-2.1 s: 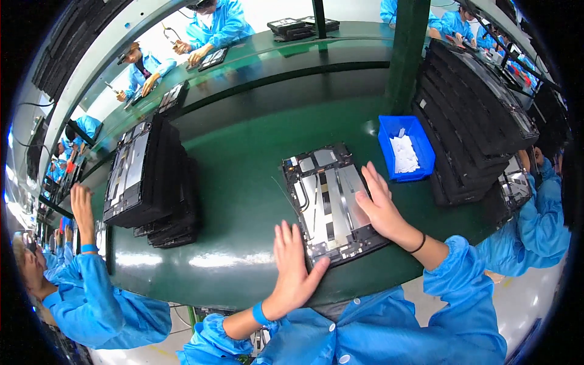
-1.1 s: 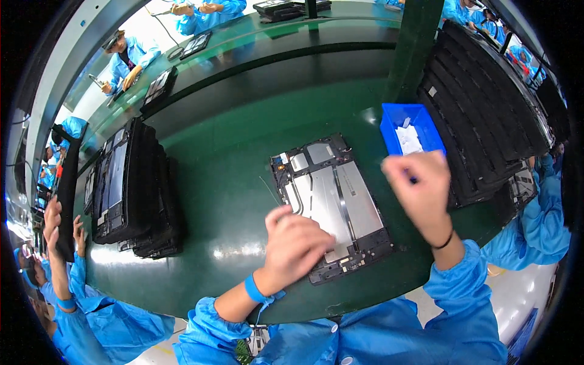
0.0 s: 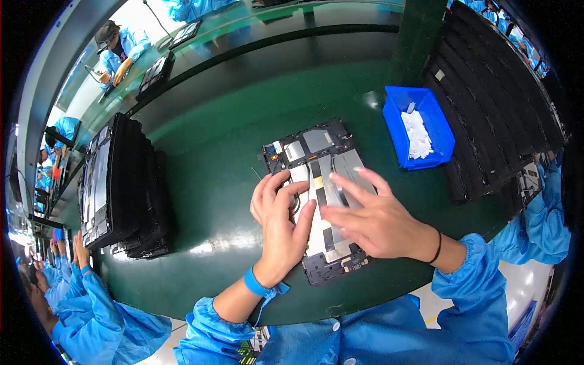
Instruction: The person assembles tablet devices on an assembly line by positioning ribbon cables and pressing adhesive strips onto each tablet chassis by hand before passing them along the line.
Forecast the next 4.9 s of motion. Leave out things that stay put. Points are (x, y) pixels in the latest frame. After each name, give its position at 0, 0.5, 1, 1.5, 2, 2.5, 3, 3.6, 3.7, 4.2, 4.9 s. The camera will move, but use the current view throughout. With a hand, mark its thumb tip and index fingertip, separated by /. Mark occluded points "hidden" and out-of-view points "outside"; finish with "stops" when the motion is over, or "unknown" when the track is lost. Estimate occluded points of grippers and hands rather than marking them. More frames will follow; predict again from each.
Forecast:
black ribbon cable: (339, 187) (349, 191) (318, 232) (362, 270) (332, 196) (330, 201) (333, 204) (337, 198) (340, 196) (346, 203) (343, 205)
white adhesive backing strip: hidden hidden hidden (366, 290) (381, 181) (381, 181) (381, 181) hidden hidden hidden hidden
left hand: (314, 207)/(309, 192) (320, 217)/(320, 214) (341, 244)/(342, 241) (348, 271)/(366, 268) (342, 210)/(336, 208) (343, 215)/(336, 214) (342, 214)/(333, 216) (343, 209)/(331, 210) (345, 206)/(334, 207) (347, 209)/(336, 209) (343, 211)/(330, 212)
right hand: (346, 232)/(330, 214) (354, 227)/(362, 205) (349, 238)/(348, 233) (355, 234)/(358, 228) (422, 134)/(422, 125) (383, 189)/(374, 164) (381, 183)/(389, 174) (426, 153)/(422, 142) (389, 219)/(380, 213) (370, 250)/(365, 243) (365, 250)/(364, 245)

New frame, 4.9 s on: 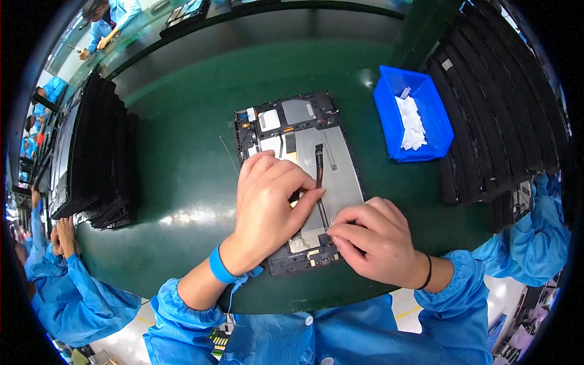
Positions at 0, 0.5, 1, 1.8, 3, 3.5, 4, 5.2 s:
open tablet chassis: (299, 181) (299, 181) (299, 181) (299, 181) (308, 179) (214, 102) (62, 152) (49, 156)
black ribbon cable: (319, 187) (320, 191) (321, 192) (318, 178) (323, 174) (273, 84) (70, 141) hidden
left hand: (319, 194)/(304, 193) (319, 195)/(304, 194) (320, 195)/(307, 195) (313, 192)/(305, 147) (277, 201)/(253, 172) (233, 157)/(245, 137) (267, 182)/(268, 161) (303, 198)/(304, 192)
right hand: (340, 241)/(339, 235) (339, 242)/(338, 235) (337, 250)/(336, 236) (341, 211)/(329, 186) (345, 182)/(358, 146) (274, 95)/(276, 49) (68, 125)/(89, 85) (280, 205)/(270, 168)

